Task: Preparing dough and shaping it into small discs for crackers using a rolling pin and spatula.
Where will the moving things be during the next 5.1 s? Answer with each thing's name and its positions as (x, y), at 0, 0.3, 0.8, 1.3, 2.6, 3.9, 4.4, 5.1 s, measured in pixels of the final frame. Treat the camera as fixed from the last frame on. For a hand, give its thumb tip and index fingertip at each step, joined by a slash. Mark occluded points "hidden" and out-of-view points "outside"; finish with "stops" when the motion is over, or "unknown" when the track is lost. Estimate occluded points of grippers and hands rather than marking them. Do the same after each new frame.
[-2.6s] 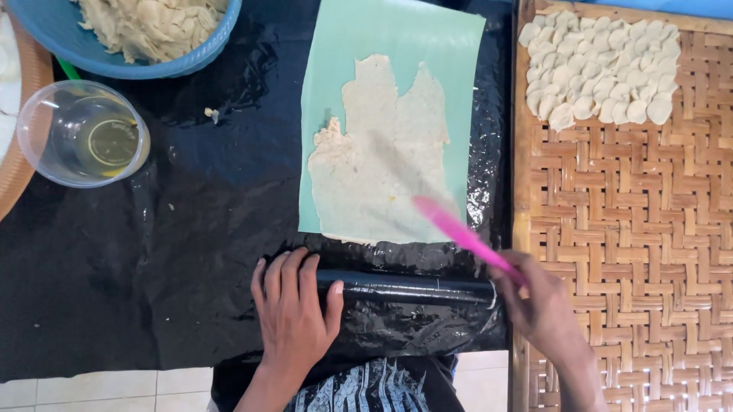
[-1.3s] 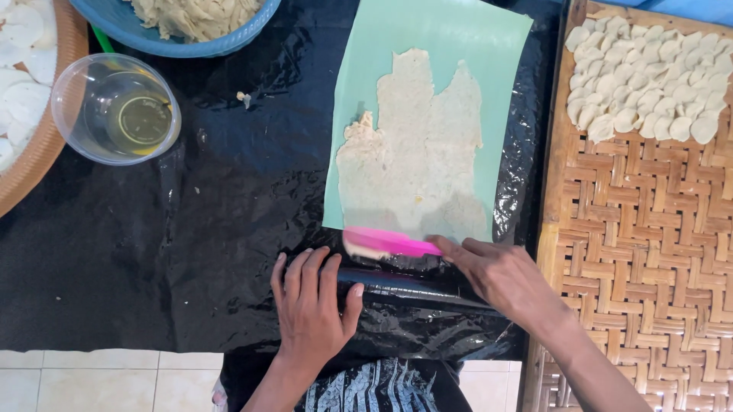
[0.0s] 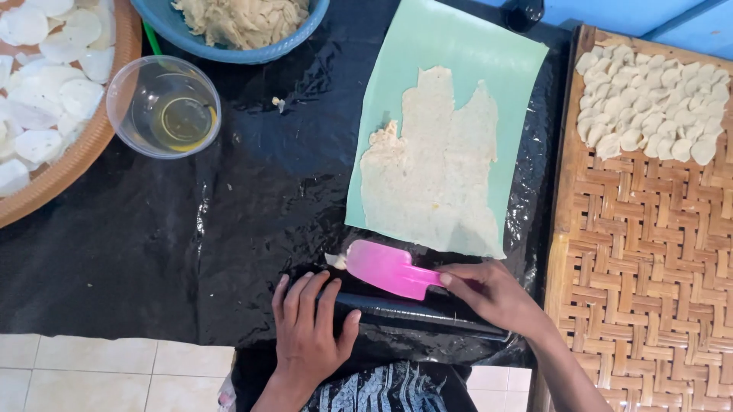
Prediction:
pink spatula: (415, 278) (436, 251) (294, 263) (359, 172) (490, 147) (591, 184) stops
black rolling pin: (396, 311) (396, 309) (396, 315) (389, 313) (397, 294) (382, 183) (391, 178) (378, 224)
small dough scrap: (336, 260) (326, 256) (319, 251) (368, 206) (372, 208) (372, 208) (372, 208) hidden
left hand: (354, 309)/(336, 283) (354, 308)/(337, 284) (353, 310)/(338, 288) (354, 308)/(340, 286) (370, 306)/(373, 270) (371, 160)/(351, 112) (360, 193)/(364, 155) (355, 285)/(343, 221)
right hand: (444, 280)/(436, 281) (452, 285)/(461, 270) (338, 276)/(331, 258) (377, 213)/(380, 204) (490, 196)/(487, 188) (422, 147)/(439, 108) (460, 144)/(478, 112) (416, 259)/(450, 222)

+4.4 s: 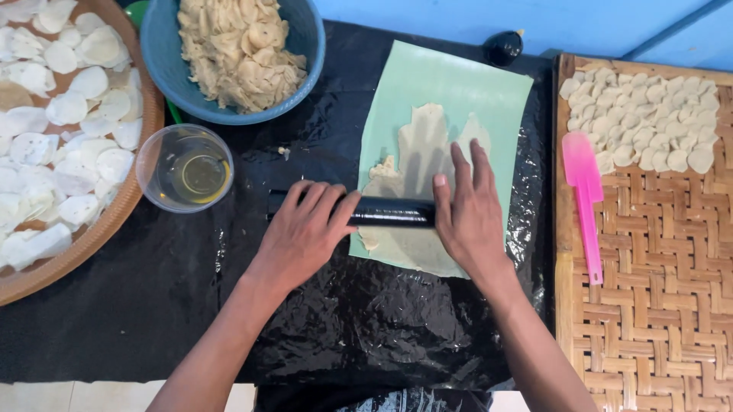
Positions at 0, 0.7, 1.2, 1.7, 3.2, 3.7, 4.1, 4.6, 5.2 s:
black rolling pin: (380, 212) (374, 256) (370, 287) (388, 255) (379, 221) (375, 244) (379, 290) (363, 280) (331, 235)
flattened dough sheet: (424, 189) (424, 189) (424, 189) (424, 189) (424, 189) (424, 189) (424, 189) (424, 189) (428, 210)
left hand: (353, 228)/(353, 193) (356, 317)/(339, 256) (341, 303)/(338, 271) (374, 286)/(356, 256) (364, 226)/(338, 178) (360, 270)/(334, 221) (351, 307)/(340, 275) (331, 321)/(304, 288) (290, 292)/(262, 259)
right hand: (441, 176)/(457, 144) (415, 287)/(444, 248) (426, 325)/(432, 296) (417, 254)/(417, 218) (404, 201)/(420, 158) (400, 253)/(425, 209) (426, 324)/(433, 291) (515, 214)/(521, 204) (513, 170)/(494, 127)

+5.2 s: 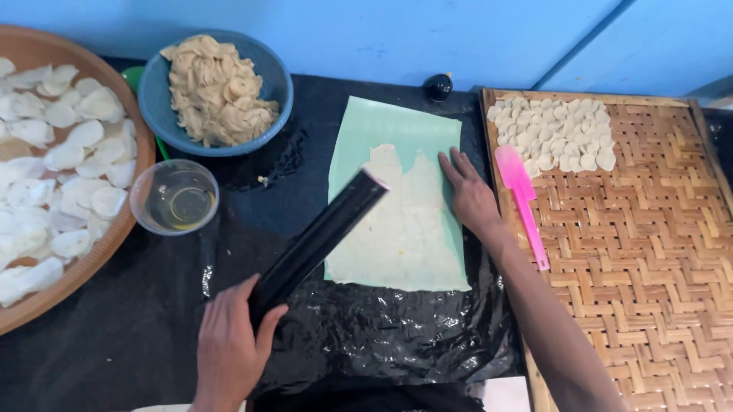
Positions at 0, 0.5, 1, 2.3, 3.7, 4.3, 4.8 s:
black rolling pin: (312, 248) (353, 255) (369, 226) (377, 280) (361, 223) (376, 224) (368, 231)
light green mat: (399, 195) (398, 227) (399, 235) stops
flattened dough sheet: (396, 224) (397, 269) (394, 261) stops
left hand: (278, 303)/(249, 276) (332, 279)/(322, 247) (352, 245)/(346, 208) (366, 303)/(356, 275) (346, 183)/(320, 150) (357, 261)/(337, 229) (358, 242)/(328, 209)
right hand: (463, 185)/(442, 151) (478, 218)/(457, 190) (399, 236)/(397, 199) (393, 281)/(394, 249) (361, 170)/(366, 132) (386, 196)/(382, 169) (376, 231)/(377, 194)

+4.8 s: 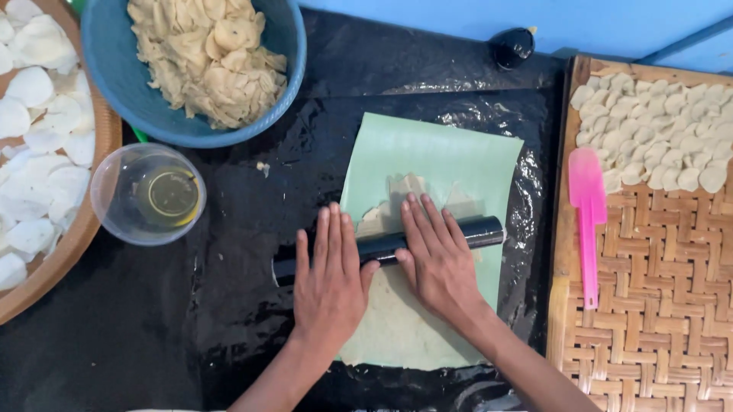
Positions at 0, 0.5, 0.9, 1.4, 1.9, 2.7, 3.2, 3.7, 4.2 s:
black rolling pin: (389, 250) (383, 208) (384, 200) (402, 217) (401, 232) (402, 233) (403, 176) (402, 181) (399, 264)
left hand: (375, 260)/(343, 215) (368, 168)/(332, 117) (362, 234)/(355, 195) (367, 242)/(368, 203) (386, 271)/(356, 209) (383, 255)/(357, 203) (394, 138)/(364, 82) (375, 203)/(374, 161) (384, 280)/(363, 231)
right hand: (399, 250)/(406, 203) (388, 151)/(398, 105) (379, 131)/(385, 113) (424, 161)/(428, 132) (416, 220)/(443, 169) (416, 225)/(437, 175) (439, 92)/(453, 64) (464, 143)/(461, 129) (403, 274)/(418, 227)

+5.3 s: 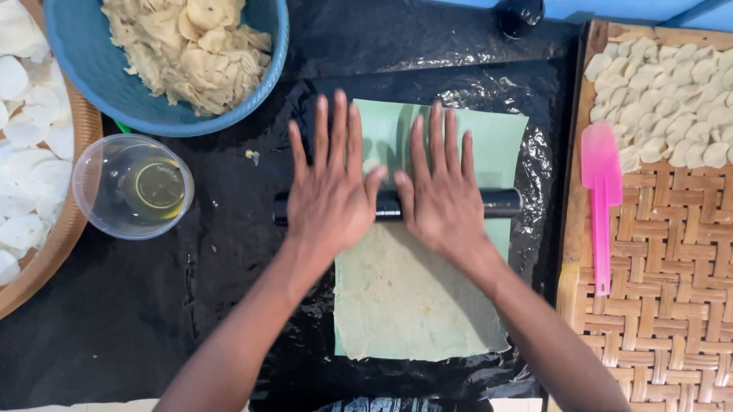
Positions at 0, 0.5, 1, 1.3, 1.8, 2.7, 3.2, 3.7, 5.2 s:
black rolling pin: (396, 206) (392, 249) (393, 301) (383, 294) (390, 198) (394, 302) (401, 226) (439, 270) (519, 349)
left hand: (383, 160)/(349, 102) (386, 161)/(350, 105) (387, 323)/(359, 271) (389, 227)/(350, 172) (387, 98)/(355, 42) (381, 253)/(374, 213) (372, 184)/(358, 140) (350, 186)/(327, 155) (416, 319)/(415, 273)
right hand: (398, 172)/(423, 118) (399, 172)/(416, 122) (409, 317)/(423, 269) (395, 227)/(417, 177) (395, 90)/(402, 59) (406, 232)/(413, 189) (390, 113)/(392, 97) (514, 109)/(526, 70) (480, 259)/(500, 211)

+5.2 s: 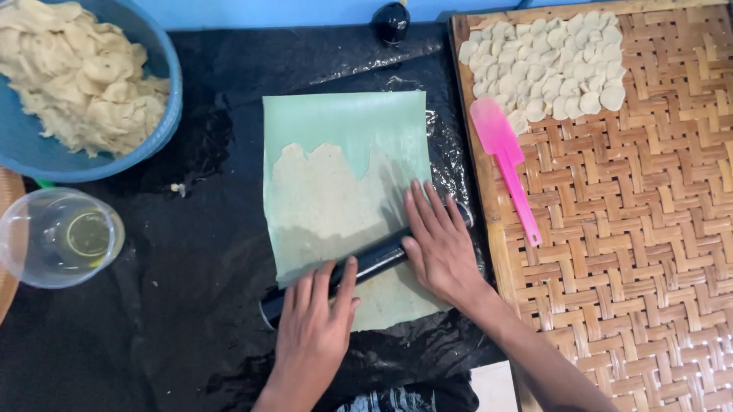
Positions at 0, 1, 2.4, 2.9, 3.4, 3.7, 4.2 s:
pink spatula: (505, 164) (505, 164) (68, 73) outside (34, 79) (59, 81) (92, 83)
black rolling pin: (366, 263) outside outside stops
light green mat: (357, 208) (341, 204) (327, 184) stops
left hand: (358, 307)/(347, 263) (244, 328)/(209, 307) (194, 198)/(65, 152) (192, 197)/(69, 151) (193, 191)/(62, 143) stops
right hand: (405, 237)/(410, 190) (430, 242)/(425, 220) (81, 90)/(99, 82) (37, 124)/(39, 121) (75, 97)/(82, 102) (58, 136)/(49, 126) (95, 92)/(118, 83)

